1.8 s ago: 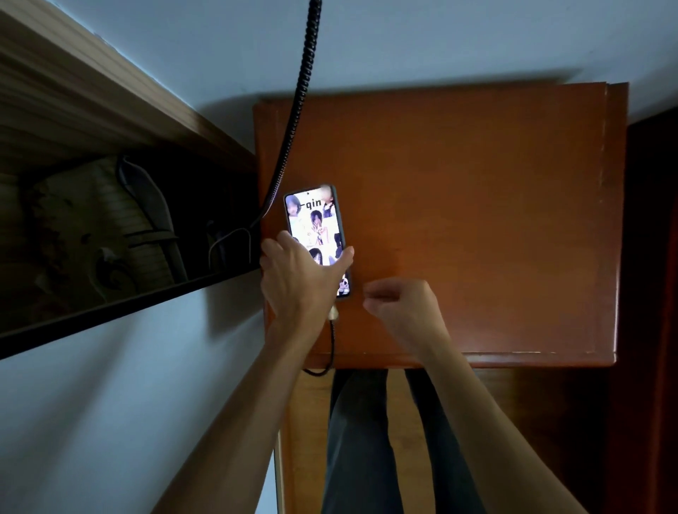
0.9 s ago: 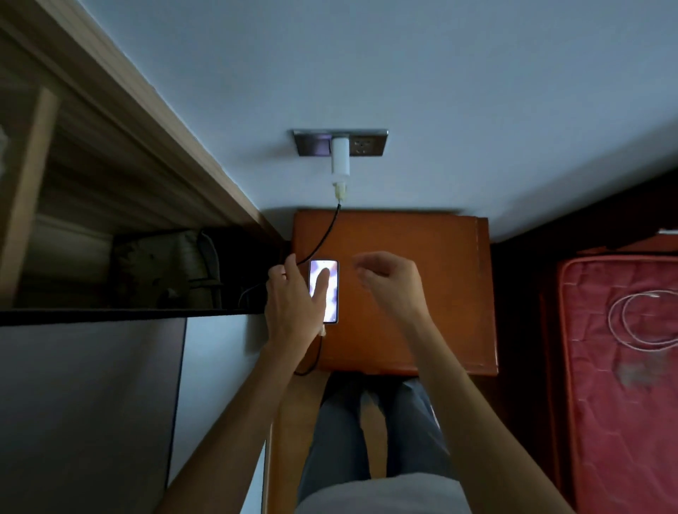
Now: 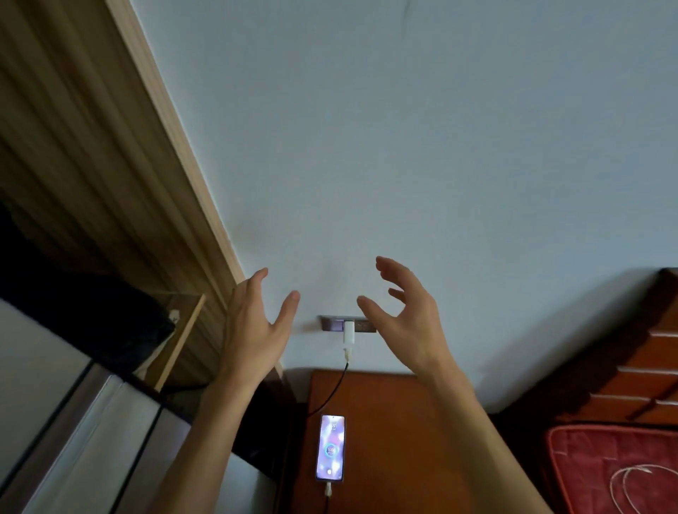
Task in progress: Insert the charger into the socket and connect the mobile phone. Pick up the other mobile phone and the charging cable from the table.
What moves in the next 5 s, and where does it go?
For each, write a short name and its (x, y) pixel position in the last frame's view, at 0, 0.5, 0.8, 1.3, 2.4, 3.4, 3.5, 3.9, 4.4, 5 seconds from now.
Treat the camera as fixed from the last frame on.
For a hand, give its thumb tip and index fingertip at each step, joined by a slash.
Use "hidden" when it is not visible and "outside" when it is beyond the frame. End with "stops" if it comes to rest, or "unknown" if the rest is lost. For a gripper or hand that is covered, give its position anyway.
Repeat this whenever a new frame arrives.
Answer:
left hand: (296, 292)/(268, 266) (305, 303)/(251, 269) (344, 414)/(244, 365) unknown
right hand: (364, 299)/(379, 260) (418, 277)/(418, 227) (431, 339)/(420, 257) outside unknown

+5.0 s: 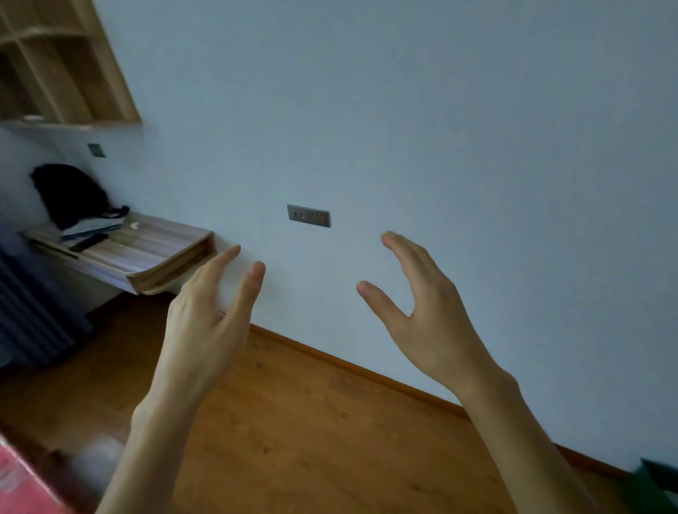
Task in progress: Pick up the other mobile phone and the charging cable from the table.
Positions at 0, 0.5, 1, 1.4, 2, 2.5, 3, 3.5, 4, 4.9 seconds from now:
left hand: (258, 265)/(241, 239) (205, 230)/(172, 209) (119, 205)/(89, 189) (87, 198)/(58, 187) (55, 176)/(29, 168) (4, 177)/outside (10, 183)/outside (57, 186)/(51, 180) (84, 203)/(85, 199) (90, 212)/(94, 212)
right hand: (363, 285)/(382, 233) (258, 232)/(267, 201) (157, 200)/(163, 177) (123, 191)/(125, 174) (89, 173)/(90, 160) (40, 175)/(42, 165) (45, 175)/(49, 167) (83, 182)/(89, 176) (118, 214)/(120, 215) (127, 221)/(128, 224)

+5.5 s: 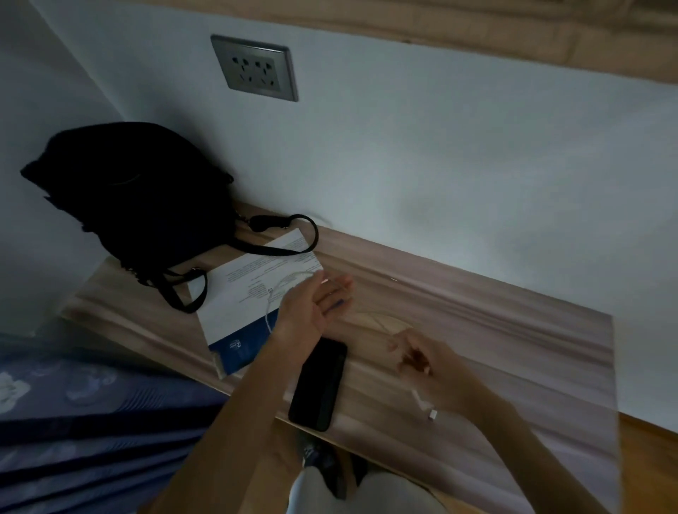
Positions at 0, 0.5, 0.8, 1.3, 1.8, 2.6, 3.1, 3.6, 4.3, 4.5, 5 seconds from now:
black smartphone: (319, 383) (319, 383) (319, 383) (319, 383) (319, 383) (319, 383) (319, 383) (328, 372) (329, 325) (317, 328) (404, 479)
white charger with beige cable: (420, 379) (406, 346) (400, 319) (360, 302) (374, 314) (386, 341) (397, 374) (414, 374) (451, 379) (479, 426) outside
left hand: (323, 273)/(337, 275) (405, 241)/(422, 274) (393, 210)/(410, 250) (237, 122)/(271, 154) (330, 259)/(351, 247) (289, 259)/(290, 255) (330, 356)/(309, 333) (341, 379)/(314, 341) (331, 299)/(301, 269) (313, 296)/(301, 268) (403, 428)/(403, 337)
right hand: (399, 365)/(392, 356) (357, 306)/(384, 247) (320, 262)/(321, 225) (350, 260)/(361, 288) (332, 251)/(342, 292) (345, 266)/(357, 305) (376, 298)/(366, 336) (390, 299)/(378, 335) (429, 280)/(407, 329) (459, 300)/(430, 356) outside

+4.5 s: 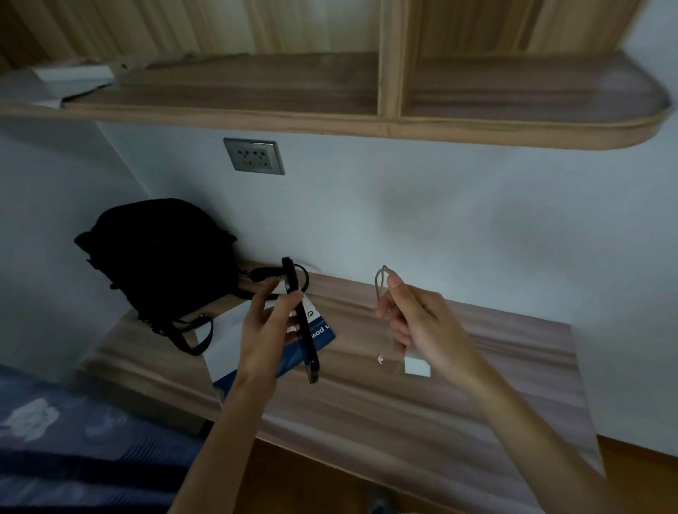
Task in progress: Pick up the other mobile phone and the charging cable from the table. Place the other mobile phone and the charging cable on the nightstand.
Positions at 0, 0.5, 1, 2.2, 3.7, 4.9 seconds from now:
black smartphone: (301, 320) (352, 444) outside hidden hidden hidden
white charger with beige cable: (415, 365) outside outside hidden hidden hidden
left hand: (296, 296)/(288, 281) (338, 320)/(350, 295) (639, 394)/(600, 336) unknown
right hand: (389, 276)/(376, 318) (511, 346)/(468, 407) outside unknown

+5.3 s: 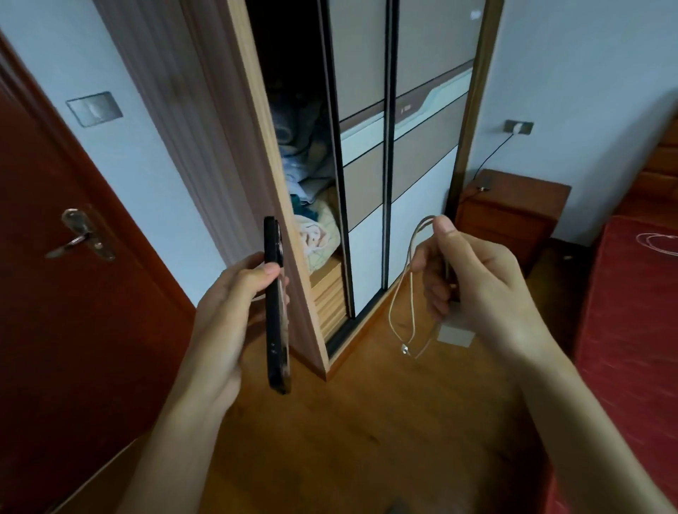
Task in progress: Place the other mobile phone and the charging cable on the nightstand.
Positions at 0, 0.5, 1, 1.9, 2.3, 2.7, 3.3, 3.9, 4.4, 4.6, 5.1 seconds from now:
black smartphone: (276, 305) (389, 196) (426, 141) (493, 93) (514, 83) (521, 79) (529, 98) (518, 159) (507, 183) (507, 187) (506, 188)
white charger with beige cable: (454, 331) (507, 199) (495, 130) (550, 80) (568, 69) (562, 70) (556, 89) (536, 152) (525, 180) stops
left hand: (274, 259)/(286, 267) (398, 158)/(398, 169) (432, 114)/(425, 113) (503, 69)/(496, 76) (523, 61)/(517, 68) (530, 60)/(522, 70) (538, 84)/(527, 95) (527, 151)/(512, 160) (515, 181)/(499, 178) (514, 186)/(500, 182) (513, 187)/(500, 185)
right hand: (440, 218)/(411, 274) (511, 132)/(486, 167) (504, 85)/(485, 110) (559, 50)/(543, 67) (574, 43)/(560, 60) (562, 52)/(553, 58) (550, 88)/(570, 68) (526, 153)/(533, 146) (516, 182)/(519, 177) (515, 187)/(518, 182) (530, 178)/(525, 179)

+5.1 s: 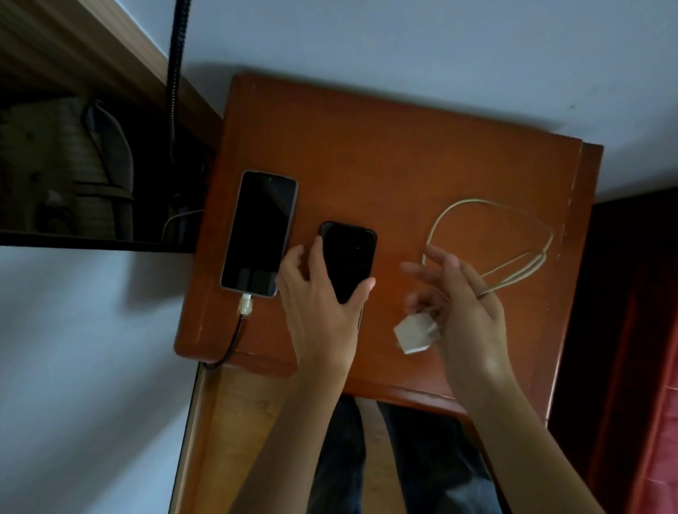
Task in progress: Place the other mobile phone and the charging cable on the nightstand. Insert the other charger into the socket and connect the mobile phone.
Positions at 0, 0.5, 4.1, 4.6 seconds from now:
black smartphone: (346, 270) (349, 236) hidden hidden
white charger with beige cable: (416, 332) (403, 271) outside outside
left hand: (373, 276)/(319, 241) (424, 296)/(398, 256) unknown
right hand: (449, 258)/(423, 250) (478, 203)/(430, 208) outside outside

